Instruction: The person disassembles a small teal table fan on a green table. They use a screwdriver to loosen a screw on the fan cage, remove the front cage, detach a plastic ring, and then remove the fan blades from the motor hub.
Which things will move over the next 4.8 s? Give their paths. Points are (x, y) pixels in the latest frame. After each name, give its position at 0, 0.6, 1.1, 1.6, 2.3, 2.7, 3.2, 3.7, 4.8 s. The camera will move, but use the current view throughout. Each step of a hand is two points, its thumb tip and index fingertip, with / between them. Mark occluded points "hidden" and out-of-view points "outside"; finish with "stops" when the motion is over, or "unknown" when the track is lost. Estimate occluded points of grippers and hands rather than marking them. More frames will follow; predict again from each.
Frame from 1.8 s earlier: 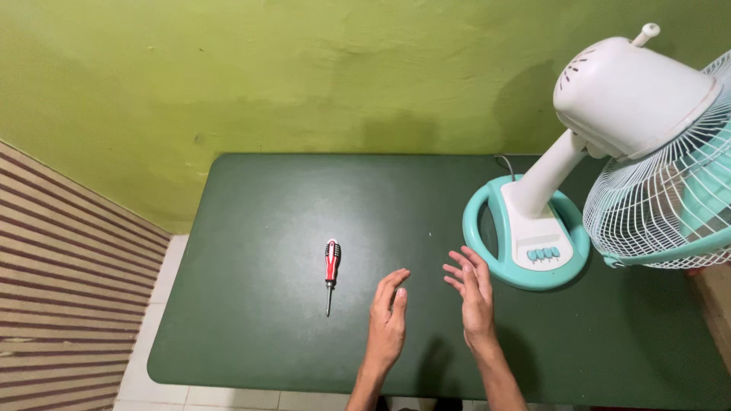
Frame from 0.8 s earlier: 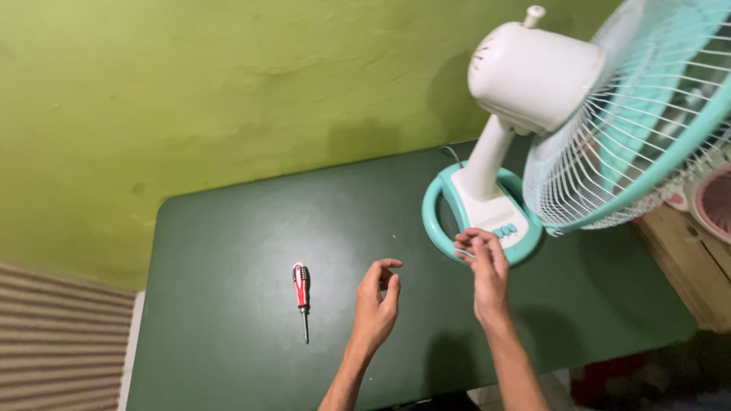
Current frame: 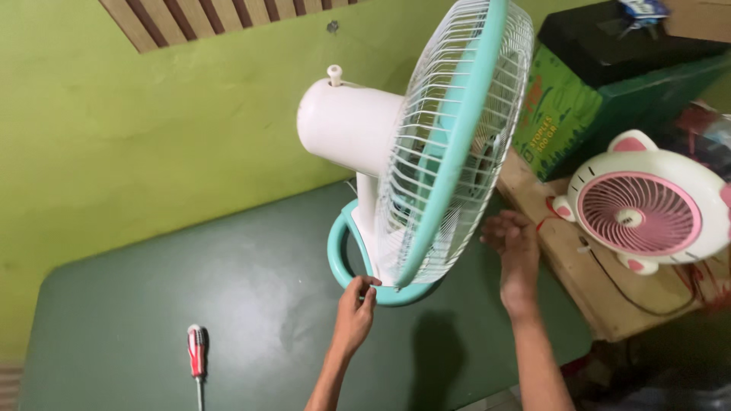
teal and white table fan: (411, 160) (395, 171) (403, 174) (453, 134) (506, 117) (501, 117) (482, 136) (438, 167) (429, 198)
left hand: (371, 292)/(375, 289) (370, 295)/(358, 295) (361, 285)/(354, 282) (365, 275)/(355, 286) (379, 244)/(369, 239) (375, 239)/(368, 227) (336, 248)/(328, 230) (303, 257)/(289, 246) (302, 228)/(272, 229)
right hand: (513, 224)/(505, 215) (530, 58)/(500, 54) (513, 59)/(478, 51) (580, 75)/(548, 53) (664, 109)/(609, 85) (671, 113)/(630, 94) (637, 150)/(596, 126) (556, 183)/(523, 175) (524, 225)/(501, 222)

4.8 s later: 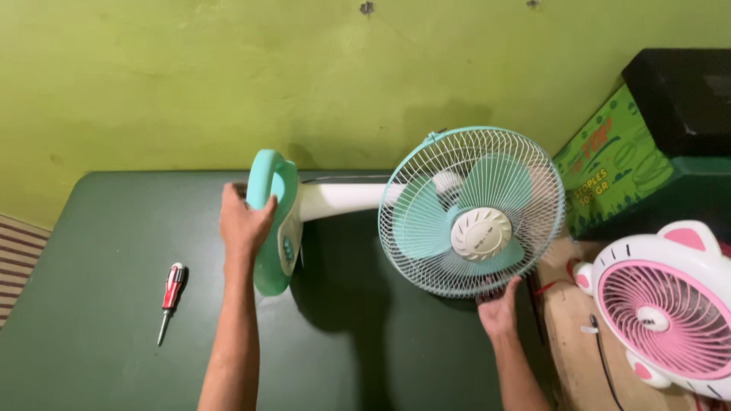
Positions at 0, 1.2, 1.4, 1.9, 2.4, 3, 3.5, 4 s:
screwdriver with stars-and-stripes handle: (170, 298) (170, 298) (170, 298) (170, 298) (173, 286) (202, 275) (419, 248) (516, 213)
left hand: (272, 197)/(245, 188) (149, 278)/(143, 290) (129, 307)/(128, 301) (155, 299)/(152, 299) (181, 295)/(167, 293) (202, 289)/(204, 280) (393, 259)/(383, 253) (422, 194)/(407, 197)
right hand: (520, 273)/(500, 260) (256, 308)/(270, 311) (228, 317)/(236, 298) (229, 339)/(241, 305) (230, 336)/(245, 306) (234, 288)/(235, 271) (440, 243)/(429, 236) (526, 197)/(517, 200)

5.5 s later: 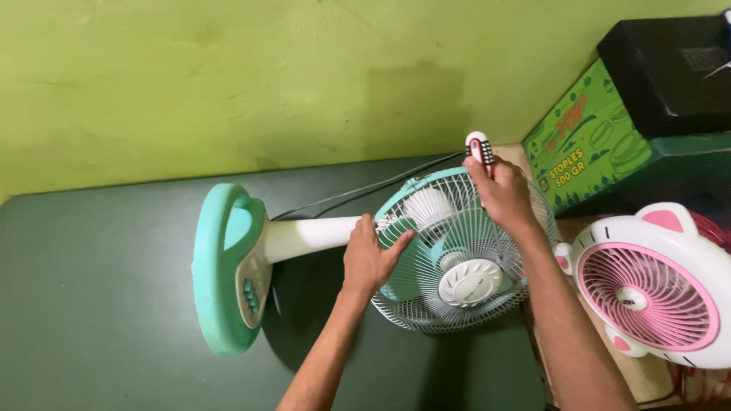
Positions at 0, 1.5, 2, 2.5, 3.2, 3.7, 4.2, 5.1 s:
screwdriver with stars-and-stripes handle: (483, 162) (342, 204) (347, 212) (345, 216) (349, 215) (352, 208) (354, 208) (362, 205)
left hand: (415, 233)/(377, 230) (305, 206)/(313, 197) (309, 220)/(320, 212) (310, 226)/(322, 215) (311, 228)/(321, 217) (319, 213)/(320, 216) (336, 200)/(317, 212) (321, 215)/(319, 203)
right hand: (471, 160)/(477, 184) (442, 159)/(451, 162) (441, 166)/(451, 169) (441, 169)/(451, 171) (443, 170)/(455, 173) (444, 173)/(457, 175) (448, 181)/(452, 179) (451, 179)/(458, 177)

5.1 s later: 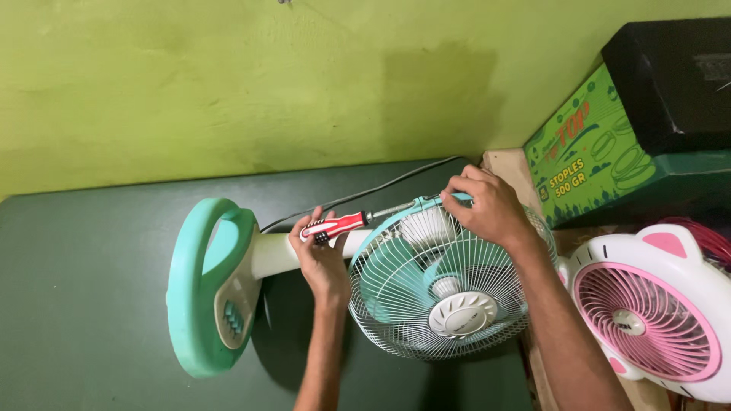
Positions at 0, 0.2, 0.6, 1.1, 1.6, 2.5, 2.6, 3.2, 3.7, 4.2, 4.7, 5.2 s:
left hand: (307, 232)/(305, 218) (310, 224)/(306, 211) (305, 215)/(327, 218) (316, 210)/(331, 227) (317, 223)/(326, 210) (323, 219)/(322, 210) (329, 223)/(325, 211) (316, 207)/(324, 205) (308, 215)/(317, 208) (316, 221)/(315, 211) (314, 212)/(324, 213) (318, 220)/(314, 208)

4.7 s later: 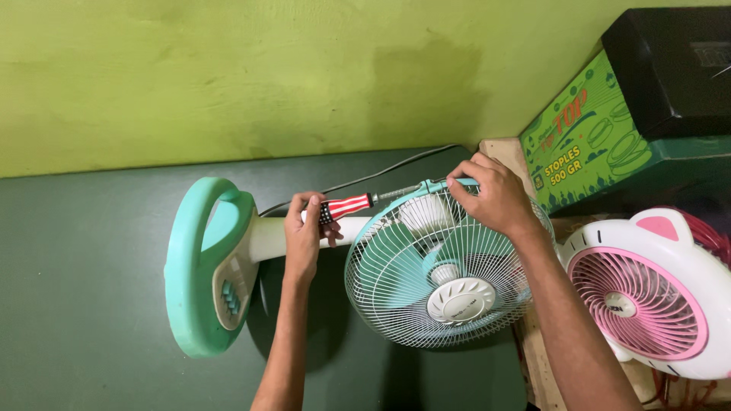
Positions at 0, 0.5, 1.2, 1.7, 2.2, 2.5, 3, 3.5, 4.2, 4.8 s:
teal and white table fan: (400, 255) (401, 256) (414, 262) (421, 258) (428, 256) (426, 257) (417, 260) (408, 257) stops
screwdriver with stars-and-stripes handle: (354, 203) (354, 203) (358, 212) (354, 215) (353, 219) (350, 219) stops
left hand: (314, 201)/(324, 203) (319, 209)/(315, 197) (304, 229)/(314, 208) (308, 232)/(314, 214) (315, 235)/(308, 223) (306, 236)/(306, 218) (311, 230)/(300, 216) (309, 226)/(302, 212) (302, 224)/(302, 213) (307, 228)/(302, 213)
right hand: (451, 184)/(456, 181) (450, 184)/(457, 182) (455, 197)/(461, 188) (459, 195)/(461, 184) (455, 194)/(458, 183) (455, 192)/(460, 182) (447, 195)/(453, 185) (434, 195)/(446, 180) (436, 198)/(446, 183) (441, 195)/(444, 181)

